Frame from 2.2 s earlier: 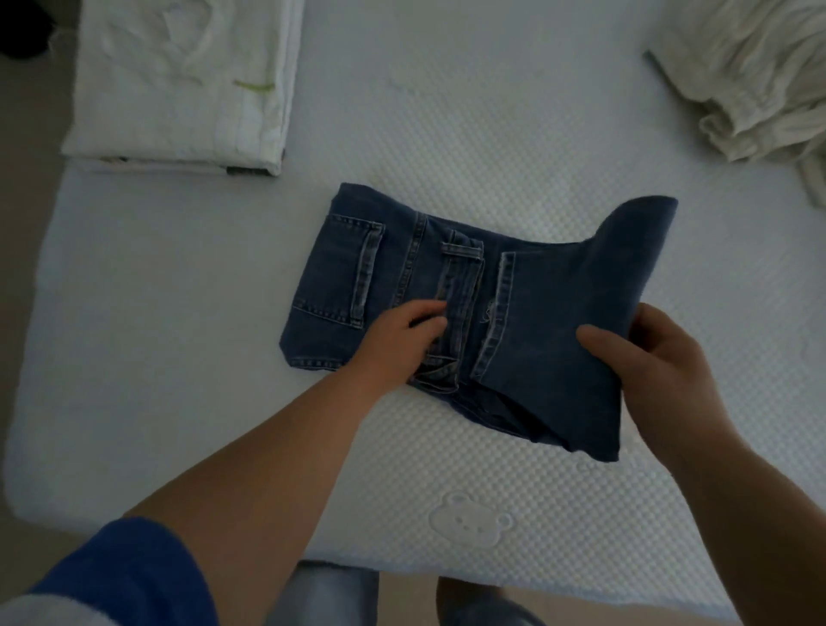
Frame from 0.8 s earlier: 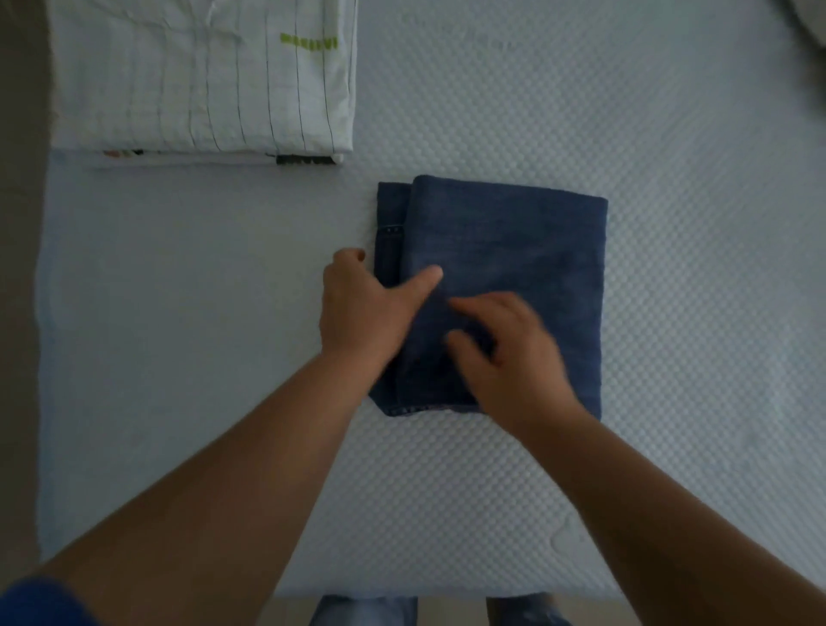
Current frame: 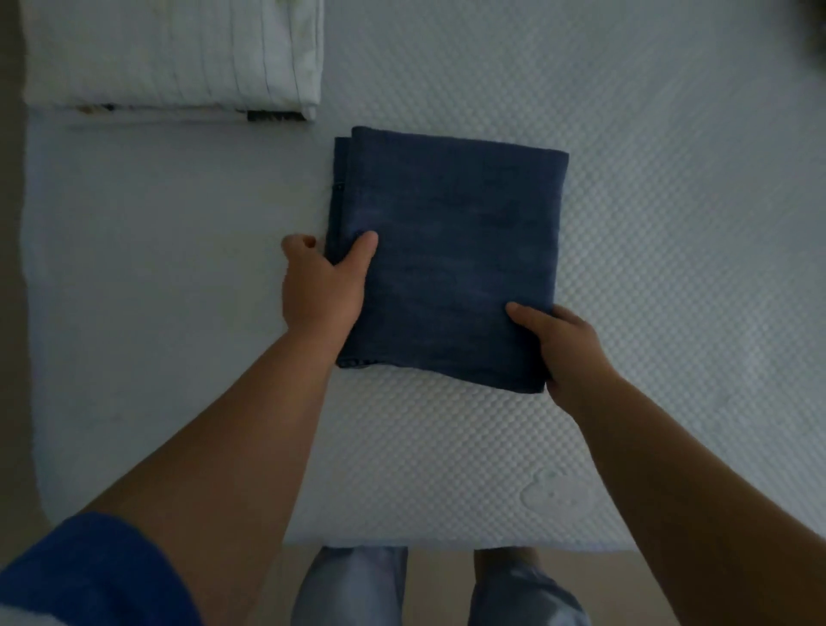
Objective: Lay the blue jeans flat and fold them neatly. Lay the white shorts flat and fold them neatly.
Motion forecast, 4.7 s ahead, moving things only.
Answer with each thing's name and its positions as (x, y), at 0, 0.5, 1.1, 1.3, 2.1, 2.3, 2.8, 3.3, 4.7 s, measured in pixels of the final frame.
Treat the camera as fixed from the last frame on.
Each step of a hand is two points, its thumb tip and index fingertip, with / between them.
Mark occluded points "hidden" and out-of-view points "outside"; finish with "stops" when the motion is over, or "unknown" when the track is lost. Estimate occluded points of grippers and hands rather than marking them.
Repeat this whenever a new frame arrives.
blue jeans: (452, 256) (391, 201) outside outside outside stops
left hand: (375, 232)/(323, 242) (212, 244)/(178, 198) (35, 2)/outside (59, 27)/outside (523, 308)/(511, 298) (659, 276)/(641, 263) (689, 239)/(672, 184) outside unknown
right hand: (502, 304)/(509, 302) (392, 219)/(426, 217) outside outside (673, 311)/(672, 296) (770, 288)/(767, 271) (822, 69)/outside outside unknown

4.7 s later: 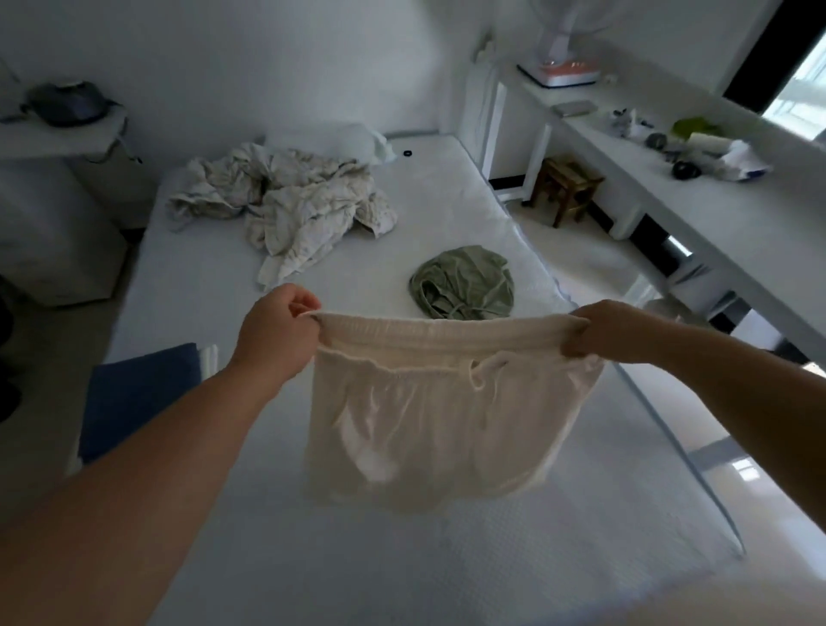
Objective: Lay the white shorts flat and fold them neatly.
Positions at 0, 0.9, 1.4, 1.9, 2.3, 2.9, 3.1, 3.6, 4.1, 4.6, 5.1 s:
white shorts: (439, 407) (593, 379) (436, 427) (335, 498) (333, 463) (364, 470) (365, 472) (366, 465) (368, 474) (375, 483) (357, 508)
left hand: (312, 315)/(324, 305) (474, 401)/(481, 396) (359, 506)/(368, 503) (240, 600)/(244, 600) (260, 584)/(246, 590) (350, 599)/(348, 577) (407, 599)/(399, 559) (426, 483)/(424, 487) (413, 495)/(407, 494) outside (268, 616)/(264, 625)
right hand: (560, 344)/(563, 342) (690, 234)/(685, 229) (383, 325)/(381, 318) (226, 448)/(224, 439) (279, 508)/(277, 493) (472, 546)/(490, 529) (469, 518)/(475, 517) (449, 493)/(453, 476) (455, 511)/(458, 522) (500, 598)/(504, 588) outside

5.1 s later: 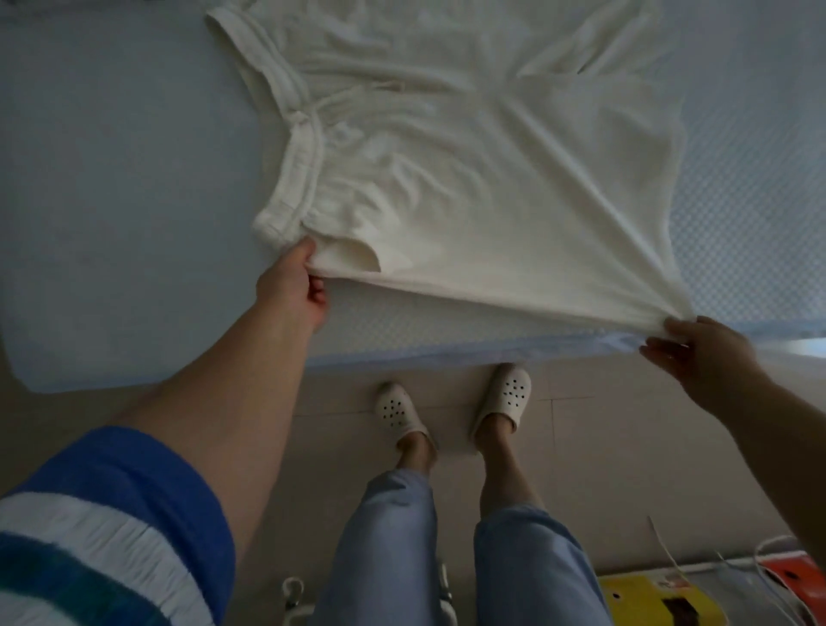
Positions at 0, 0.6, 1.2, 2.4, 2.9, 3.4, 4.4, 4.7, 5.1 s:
white shorts: (465, 123) (448, 151) (457, 134) (443, 137) (437, 114) (442, 122) (440, 163) (443, 197) (445, 167)
left hand: (319, 244)/(315, 252) (282, 305)/(283, 309) (347, 127)/(335, 123) outside outside outside (336, 298)/(333, 321) (335, 296)/(325, 307) (295, 283)/(301, 293)
right hand: (657, 326)/(664, 322) (598, 387)/(620, 369) (571, 104)/(574, 99) outside outside outside (591, 336)/(620, 315) (568, 355)/(586, 349) (615, 344)/(618, 343)

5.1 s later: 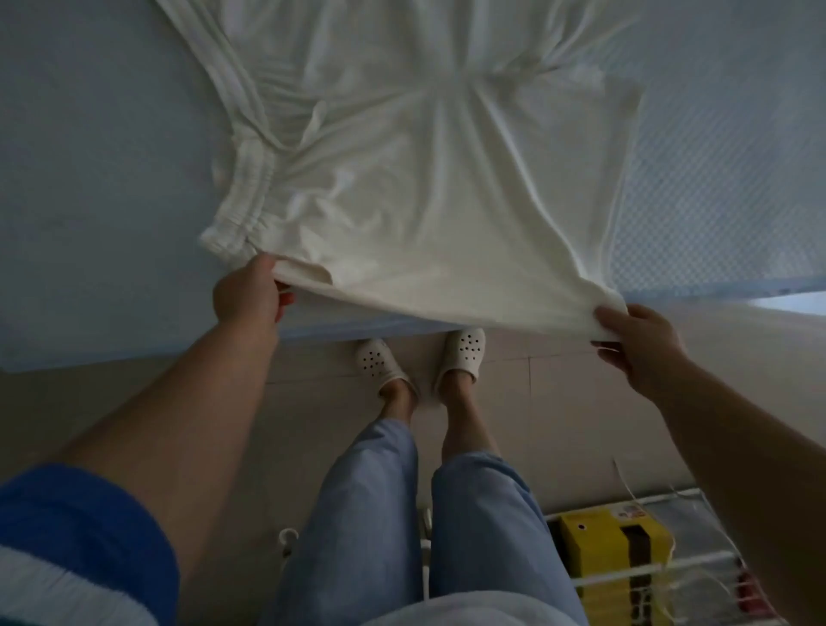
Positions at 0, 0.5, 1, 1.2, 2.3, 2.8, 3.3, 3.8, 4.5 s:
white shorts: (426, 129) outside outside outside outside outside outside (533, 250) (544, 108)
left hand: (273, 256)/(280, 266) (228, 42)/(238, 43) outside outside outside outside outside (213, 101)/(244, 91) outside
right hand: (590, 309)/(593, 308) outside outside outside outside outside outside outside outside

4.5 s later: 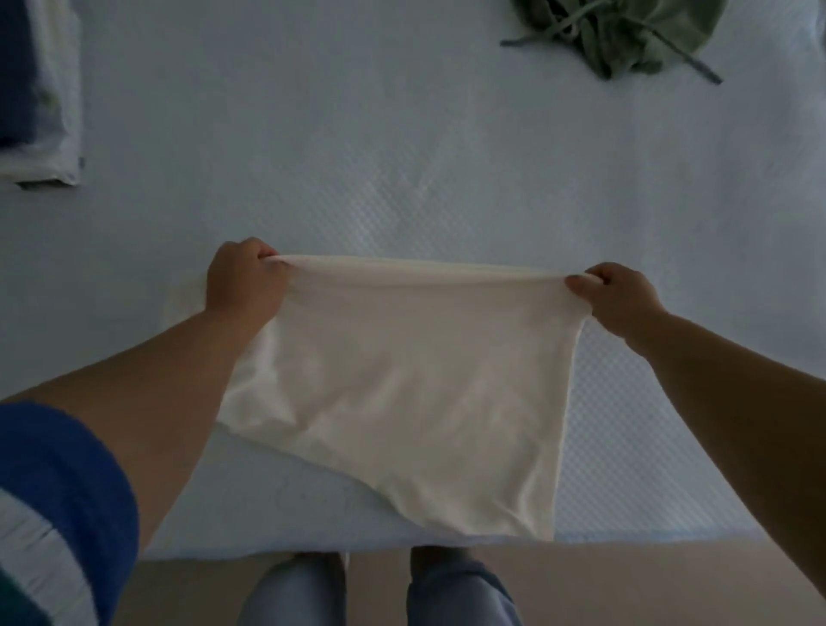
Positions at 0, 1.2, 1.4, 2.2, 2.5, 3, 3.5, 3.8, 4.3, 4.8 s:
white shorts: (407, 381) (300, 381) (300, 375) (273, 380) (335, 342) (340, 360) (354, 406) (354, 408) (355, 418) (355, 415)
left hand: (272, 261)/(270, 259) (196, 337)/(165, 362) (211, 351)/(212, 349) (128, 351)/(126, 348) (229, 378)/(236, 334) (343, 476)/(339, 435) (401, 488)/(385, 476) (408, 464)/(387, 475) (375, 512)/(378, 476) (372, 528)/(371, 522)
right hand: (566, 275)/(573, 286) (209, 284)/(222, 267) (219, 286)/(220, 276) (170, 275)/(167, 253) (260, 346)/(268, 307) (466, 499)/(473, 464) (508, 501)/(511, 508) (495, 491)/(496, 490) (506, 519)/(512, 534) (497, 531)/(505, 539)

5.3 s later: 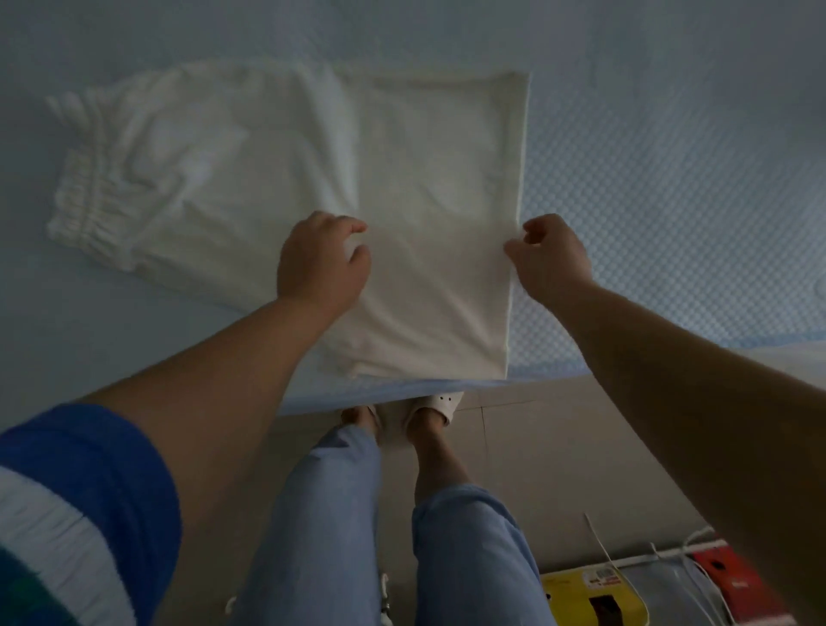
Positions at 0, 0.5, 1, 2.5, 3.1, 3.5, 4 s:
white shorts: (316, 194) (331, 204) (326, 189) (355, 187) (343, 205) (336, 188) (321, 157)
left hand: (359, 241)/(358, 221) (320, 88)/(315, 65) (294, 51)/(303, 38) (393, 231)/(385, 153) (381, 372)/(390, 343) (387, 270)/(385, 272) (393, 183)/(374, 199)
right hand: (508, 234)/(521, 219) (502, 75)/(515, 67) (509, 48)/(528, 38) (506, 255)/(517, 248) (504, 374)/(499, 334) (518, 295)/(511, 291) (518, 179)/(521, 186)

